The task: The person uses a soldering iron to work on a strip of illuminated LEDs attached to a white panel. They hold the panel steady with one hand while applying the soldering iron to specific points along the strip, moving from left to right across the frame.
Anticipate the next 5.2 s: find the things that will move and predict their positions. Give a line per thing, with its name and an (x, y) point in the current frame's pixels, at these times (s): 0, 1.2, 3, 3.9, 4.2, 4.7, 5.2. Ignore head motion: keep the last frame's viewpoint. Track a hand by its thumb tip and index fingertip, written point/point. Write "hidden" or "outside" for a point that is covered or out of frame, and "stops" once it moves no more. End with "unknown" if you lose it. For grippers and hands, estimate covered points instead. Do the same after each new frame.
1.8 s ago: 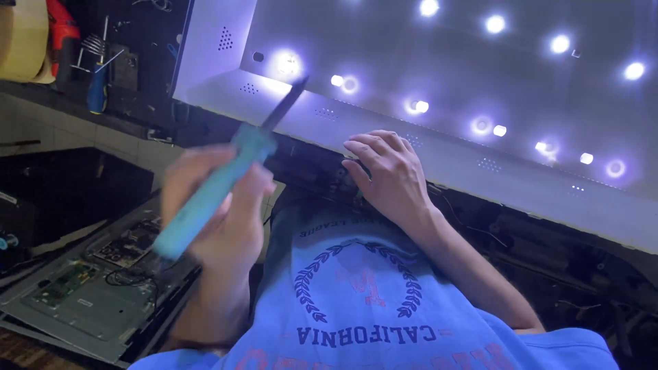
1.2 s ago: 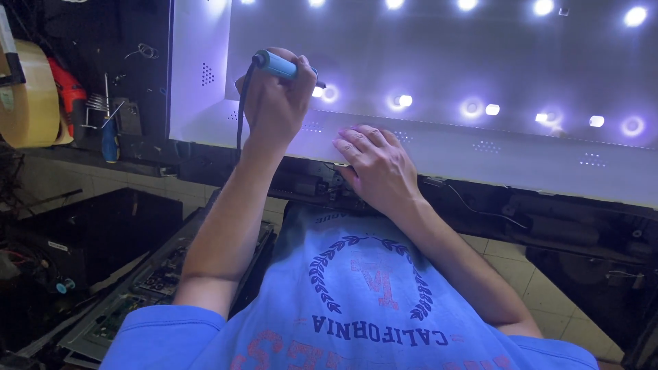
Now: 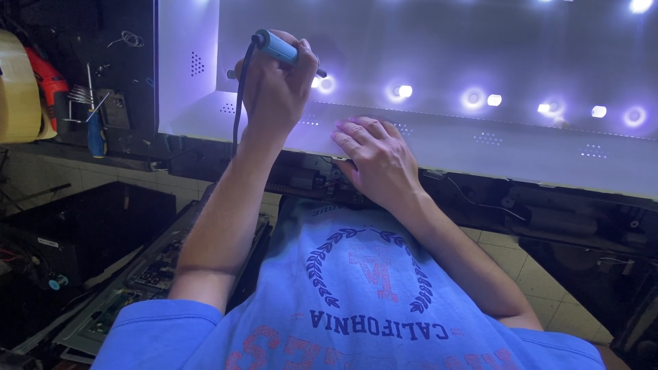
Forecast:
light blue soldering iron: (287, 53) (297, 53) (294, 54) (302, 62) (302, 63) stops
left hand: (307, 47)/(303, 52) (316, 47)/(309, 52) (313, 53)/(310, 54) (319, 59)/(317, 67) stops

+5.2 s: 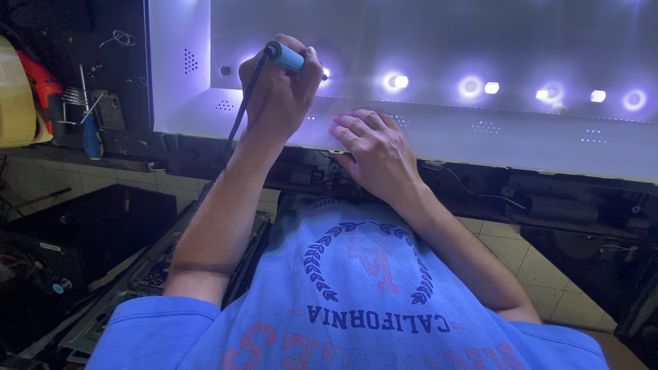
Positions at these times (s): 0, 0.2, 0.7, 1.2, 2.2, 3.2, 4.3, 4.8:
light blue soldering iron: (294, 62) (294, 62) (290, 65) (286, 65) (279, 68) (249, 60) (273, 47) (278, 46)
left hand: (313, 52)/(307, 63) (311, 53)/(307, 65) (310, 58)/(303, 65) (307, 58)/(301, 66) (301, 59)/(297, 67) (270, 44)/(271, 55) (293, 36)/(291, 49) (299, 38)/(295, 47)

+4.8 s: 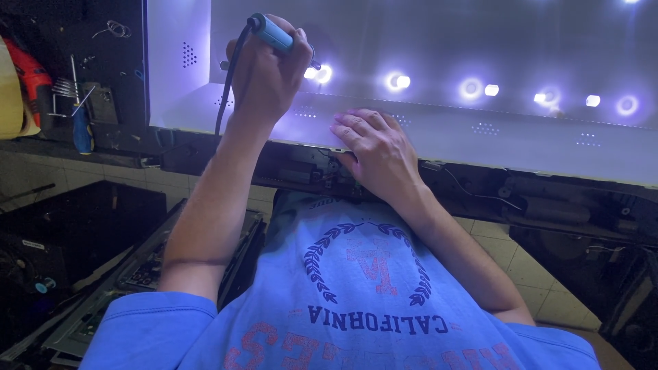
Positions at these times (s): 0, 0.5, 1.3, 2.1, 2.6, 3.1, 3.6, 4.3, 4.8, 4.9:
light blue soldering iron: (283, 42) (280, 48) (275, 58) (276, 62) (269, 66) (267, 69) (274, 69) (270, 73) stops
left hand: (304, 35)/(299, 43) (304, 43)/(298, 48) (295, 49)/(293, 57) (296, 51)/(294, 62) (289, 54)/(288, 64) (290, 57)/(287, 65) (294, 59)/(292, 65) (292, 62)/(289, 71) stops

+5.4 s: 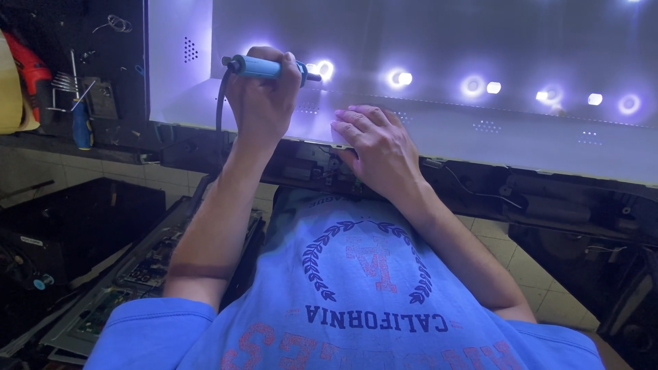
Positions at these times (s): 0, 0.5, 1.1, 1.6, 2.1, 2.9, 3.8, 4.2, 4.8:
light blue soldering iron: (269, 70) (271, 70) (269, 68) (237, 66) (211, 76) (178, 112) (19, 320) (160, 307) (382, 58)
left hand: (290, 58)/(289, 68) (291, 58)/(288, 68) (292, 57)/(287, 63) (249, 45)/(251, 49) (216, 54)/(217, 58) (170, 93)/(170, 101) (7, 329)/(21, 310) (169, 293)/(174, 284) (401, 46)/(389, 69)
right hand: (333, 146)/(334, 122) (333, 147)/(334, 123) (333, 147)/(334, 123) (335, 138)/(335, 111) (329, 76)/(323, 56) (371, 71)/(379, 72) (109, 20)/(104, 18) (343, 159)/(346, 157) (399, 166)/(402, 137)

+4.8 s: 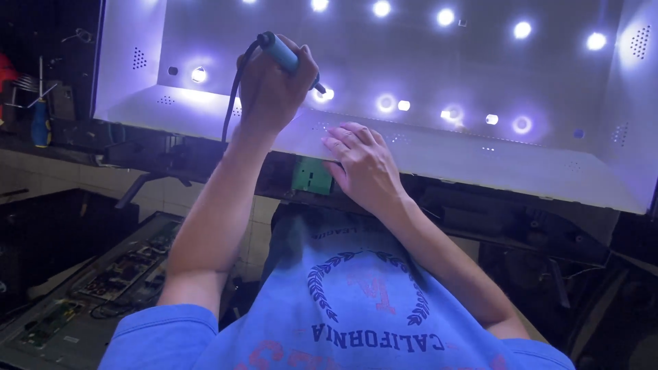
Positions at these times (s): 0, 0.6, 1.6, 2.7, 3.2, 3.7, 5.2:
light blue soldering iron: (290, 62) (294, 52) (289, 46) (285, 50) (282, 56) (274, 65) (284, 59)
left hand: (303, 52)/(300, 72) (312, 48)/(302, 57) (305, 41)/(300, 59) (303, 49)/(294, 52) (281, 49)/(288, 52) (294, 59)/(287, 65) (249, 49)/(278, 44)

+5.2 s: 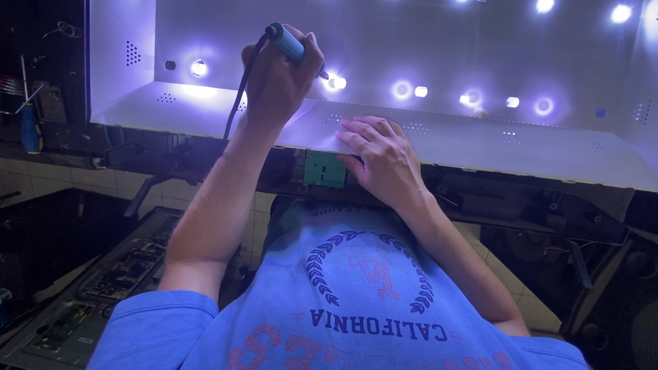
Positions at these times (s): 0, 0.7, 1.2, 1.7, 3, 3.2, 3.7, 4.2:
light blue soldering iron: (295, 50) (291, 61) (296, 63) (298, 64) (291, 64) stops
left hand: (258, 41)/(288, 35) (263, 53)/(280, 61) (318, 55)/(311, 64) (317, 53)/(312, 69) (310, 53)/(306, 67) (309, 52)/(306, 68) stops

